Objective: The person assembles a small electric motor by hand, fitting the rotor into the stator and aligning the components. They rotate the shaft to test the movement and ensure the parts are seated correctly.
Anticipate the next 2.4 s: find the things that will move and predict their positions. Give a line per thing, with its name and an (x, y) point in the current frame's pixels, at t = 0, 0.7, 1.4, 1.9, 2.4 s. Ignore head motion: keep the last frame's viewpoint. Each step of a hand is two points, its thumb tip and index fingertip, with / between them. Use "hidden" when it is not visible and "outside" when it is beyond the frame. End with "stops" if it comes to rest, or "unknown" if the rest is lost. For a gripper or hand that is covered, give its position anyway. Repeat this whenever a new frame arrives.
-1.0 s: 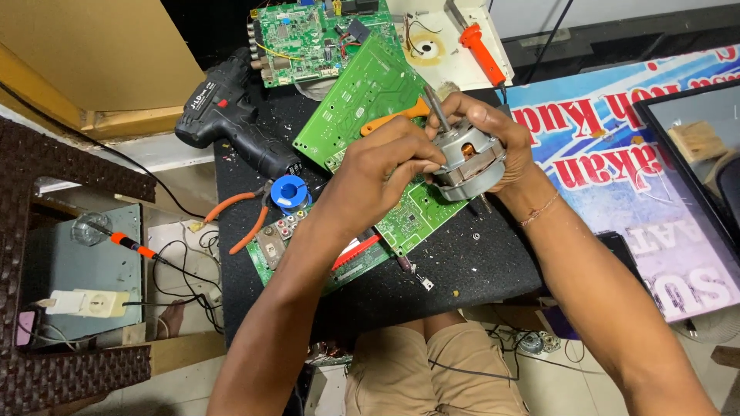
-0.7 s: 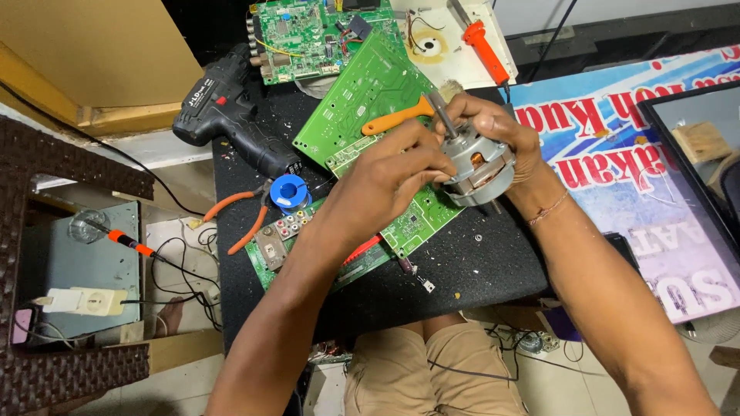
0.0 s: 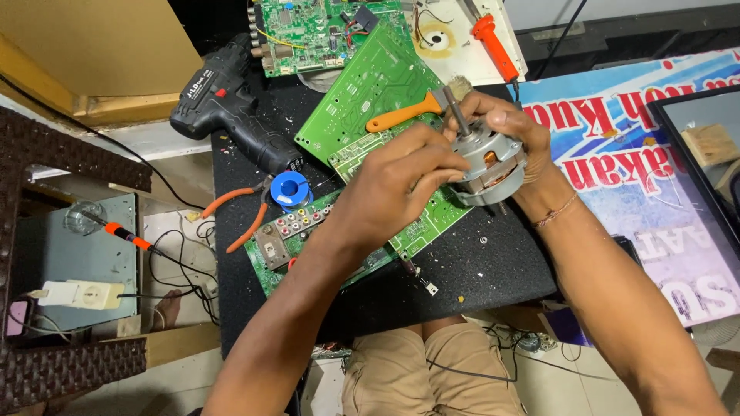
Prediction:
small silver electric motor with shaft: (488, 168) (494, 165) (505, 147) (502, 143) (507, 146)
left hand: (458, 171)/(467, 170) (440, 169)/(466, 177) (489, 173)/(494, 145) (489, 168)/(458, 120) (476, 165)/(465, 116)
right hand: (495, 120)/(459, 125) (483, 120)/(452, 125) (513, 89)/(473, 101) (533, 100)/(508, 89) (536, 108)/(522, 88)

